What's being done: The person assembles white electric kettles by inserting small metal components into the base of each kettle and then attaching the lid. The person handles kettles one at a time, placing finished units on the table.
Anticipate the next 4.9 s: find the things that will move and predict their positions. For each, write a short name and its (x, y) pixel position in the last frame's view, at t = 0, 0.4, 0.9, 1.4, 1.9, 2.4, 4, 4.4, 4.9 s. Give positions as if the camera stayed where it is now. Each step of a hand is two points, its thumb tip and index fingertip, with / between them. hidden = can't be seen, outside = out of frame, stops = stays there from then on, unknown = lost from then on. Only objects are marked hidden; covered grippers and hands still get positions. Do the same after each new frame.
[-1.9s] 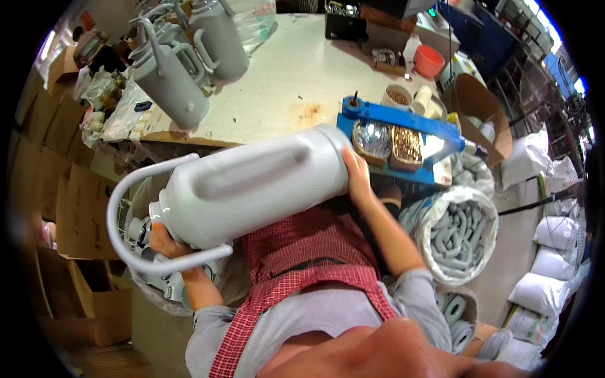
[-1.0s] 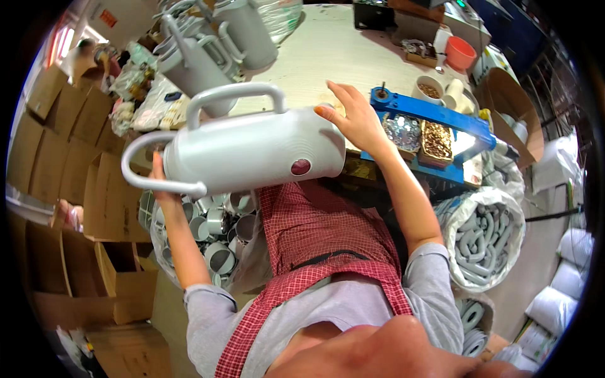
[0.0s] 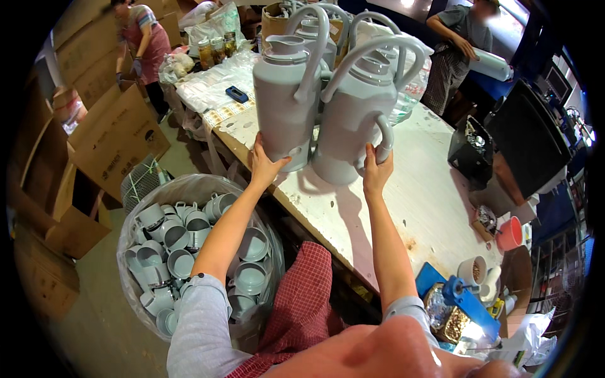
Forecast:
grey plastic kettle: (352, 123) (324, 96) (317, 93) stops
grey plastic kettle: (285, 109) (263, 93) stops
grey plastic kettle: hidden hidden hidden hidden hidden hidden (437, 153) (402, 146) (367, 162)
left hand: (288, 157)/(256, 133) (270, 137)/(241, 117) (305, 245)/(303, 231) (293, 235)/(286, 234) (323, 251)/(321, 248) (390, 344)/(394, 341) (440, 111)/(430, 103) (406, 83)/(399, 80) (344, 88)/(343, 87)
right hand: (367, 144)/(372, 146) (334, 111)/(342, 112) (331, 229)/(338, 210) (302, 352)/(306, 345) (325, 349)/(327, 338) (383, 363)/(387, 359) (451, 343)/(461, 338) (445, 339)/(453, 334) (445, 343)/(454, 340)

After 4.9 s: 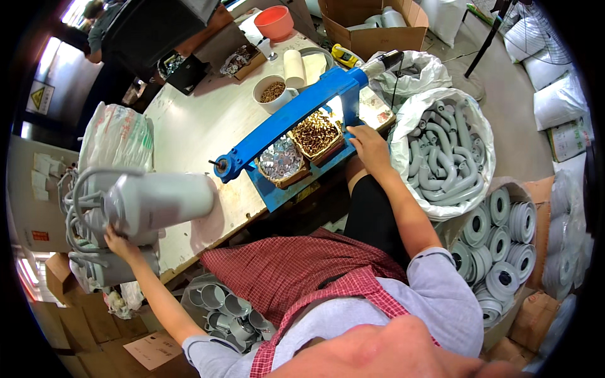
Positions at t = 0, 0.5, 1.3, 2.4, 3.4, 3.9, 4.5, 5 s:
grey plastic kettle: (161, 200) (267, 286) (295, 283) (296, 282) (241, 249) (241, 156) (254, 141) (277, 153)
left hand: (108, 226)/(109, 222) (192, 307)/(197, 297) (266, 348)/(258, 333) (237, 326)/(247, 314) (206, 319)/(209, 304) (193, 213)/(206, 202) (205, 203)/(220, 191) (195, 211)/(204, 201)
right hand: (353, 140)/(351, 128) (351, 130)/(351, 127) (217, 155)/(220, 150) (293, 160)/(285, 160) (226, 155)/(211, 149) (341, 121)/(339, 107) (350, 114)/(349, 101) (366, 144)/(369, 124)

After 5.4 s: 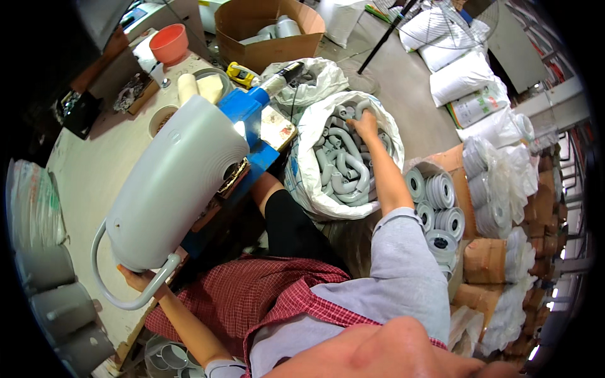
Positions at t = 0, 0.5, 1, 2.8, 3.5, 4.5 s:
grey plastic kettle: (175, 184) (181, 178) (155, 206) (148, 218) (166, 194) (158, 297)
curved grey plastic handle: (360, 111) (292, 98) (114, 171) (126, 191) (113, 193) (104, 314)
left hand: (118, 268)/(123, 251) (132, 254)/(142, 249) (131, 247)/(149, 246) (136, 244)/(147, 242) (129, 254)/(147, 242) outside/(166, 366)
right hand: (351, 117)/(359, 108) (274, 133)/(275, 112) (130, 179)/(107, 158) (135, 201)/(120, 188) (124, 202)/(102, 187) (182, 195)/(179, 191)

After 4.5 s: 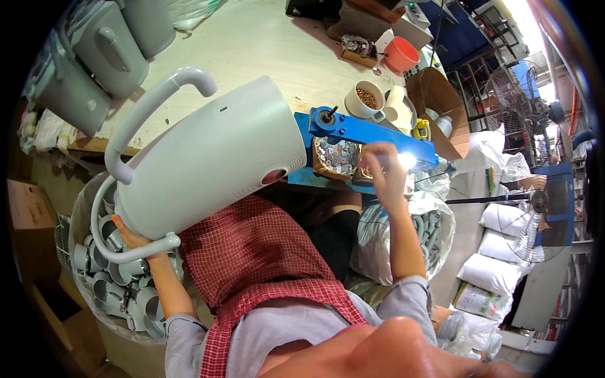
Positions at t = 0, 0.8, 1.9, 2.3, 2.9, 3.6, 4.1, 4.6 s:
grey plastic kettle: (210, 161) (224, 164) (225, 163) (225, 159) (256, 138) (276, 139) stops
curved grey plastic handle: (151, 102) (157, 103) (167, 107) (168, 103) (225, 77) (263, 79) (280, 78) (279, 78)
left hand: (112, 219)/(127, 201) (117, 218)/(129, 198) (124, 219)/(138, 203) (123, 214)/(138, 198) (134, 176)/(153, 164) (162, 146)/(182, 157) (155, 138)/(175, 154) (153, 140)/(175, 151)
right hand: (367, 151)/(368, 146) (339, 111)/(340, 103) (343, 160)/(340, 154) (357, 124)/(357, 118) (357, 140)/(365, 126) (379, 118)/(388, 96) (341, 103)/(340, 78) (340, 106)/(340, 83)

